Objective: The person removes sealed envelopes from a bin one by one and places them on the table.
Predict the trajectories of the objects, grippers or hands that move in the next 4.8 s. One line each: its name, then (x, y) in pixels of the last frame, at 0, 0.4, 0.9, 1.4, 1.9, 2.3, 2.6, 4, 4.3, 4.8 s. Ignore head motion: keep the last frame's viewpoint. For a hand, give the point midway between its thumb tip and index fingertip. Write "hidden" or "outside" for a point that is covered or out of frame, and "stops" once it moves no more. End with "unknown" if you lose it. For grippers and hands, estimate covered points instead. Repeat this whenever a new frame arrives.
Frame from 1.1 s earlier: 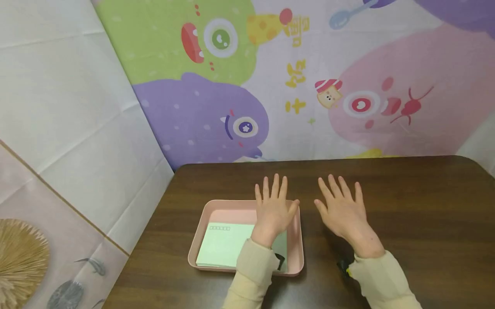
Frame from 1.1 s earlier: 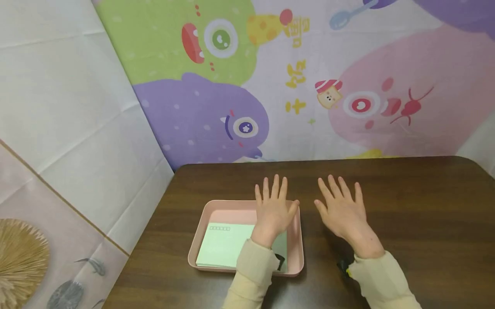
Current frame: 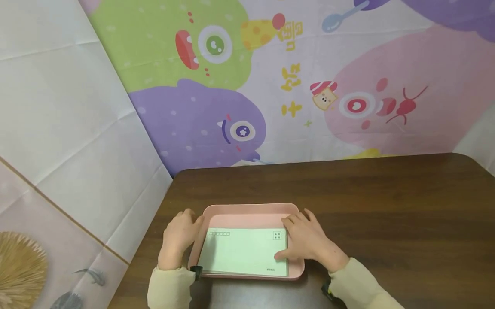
pale green envelope: (244, 251) (245, 250) (246, 247) (245, 245) (246, 238) (248, 228) (248, 227) (255, 204) (254, 199) (258, 182)
left hand: (200, 214) (198, 230) (206, 239) (203, 237) (203, 236) (203, 236) (204, 237) (202, 241) stops
right hand: (275, 233) (275, 237) (276, 234) (277, 233) (279, 226) (282, 220) (282, 219) (284, 197) (285, 192) (286, 180)

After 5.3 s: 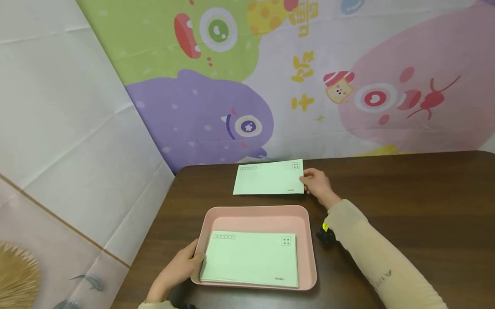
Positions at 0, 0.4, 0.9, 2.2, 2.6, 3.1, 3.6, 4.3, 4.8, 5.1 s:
right hand: (296, 174) (295, 172) (297, 171) (291, 176) (289, 178) (289, 177) (290, 175) (287, 184) (276, 208) (274, 228)

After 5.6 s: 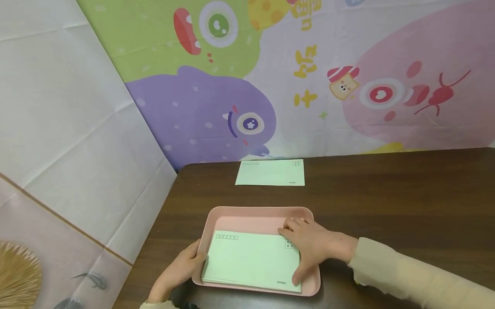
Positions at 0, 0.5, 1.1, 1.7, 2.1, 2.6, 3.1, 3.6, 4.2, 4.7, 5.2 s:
pale green envelope: (253, 259) (253, 259) (254, 255) (256, 249) (253, 247) (252, 248) (252, 243) (249, 242) (250, 240) (248, 236) (252, 217)
right hand: (280, 249) (283, 249) (284, 246) (285, 244) (284, 240) (285, 231) (286, 225) (282, 225) (283, 224) (284, 219) (289, 204)

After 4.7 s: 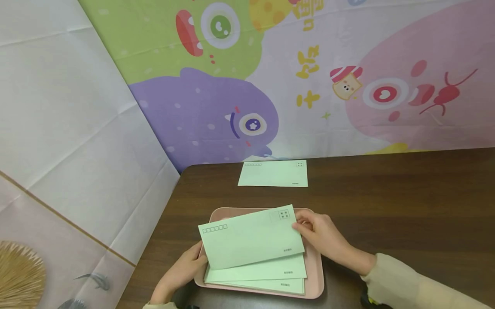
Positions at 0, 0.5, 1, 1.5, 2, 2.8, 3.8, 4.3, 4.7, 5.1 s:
pale green envelope: (251, 238) (255, 218) (258, 205) (262, 198) (268, 191) (274, 186) (269, 195) stops
right hand: (287, 220) (292, 205) (293, 195) (297, 190) (301, 185) (304, 181) (299, 191) (300, 194) stops

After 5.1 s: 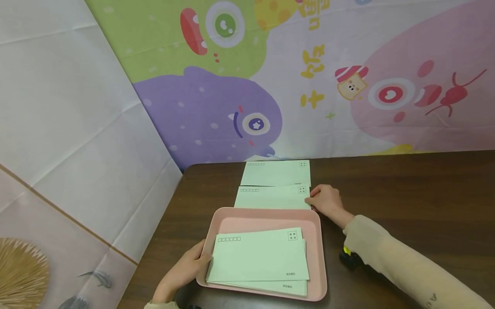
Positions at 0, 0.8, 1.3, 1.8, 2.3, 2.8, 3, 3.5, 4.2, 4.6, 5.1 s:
right hand: (303, 196) (303, 195) (303, 195) (300, 201) (295, 225) (295, 242) stops

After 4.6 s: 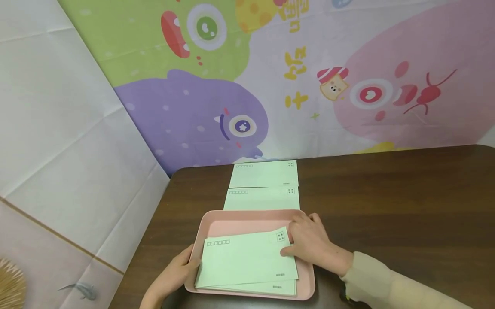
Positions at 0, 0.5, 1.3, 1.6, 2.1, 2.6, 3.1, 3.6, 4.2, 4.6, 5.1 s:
pale green envelope: (247, 257) (246, 258) (246, 255) (246, 254) (243, 256) (244, 255) (248, 246) (255, 231) (265, 215) (272, 208) (287, 190)
right hand: (284, 245) (284, 245) (279, 238) (277, 236) (275, 240) (281, 237) (282, 221) (291, 211) (298, 204) (304, 200) (320, 186)

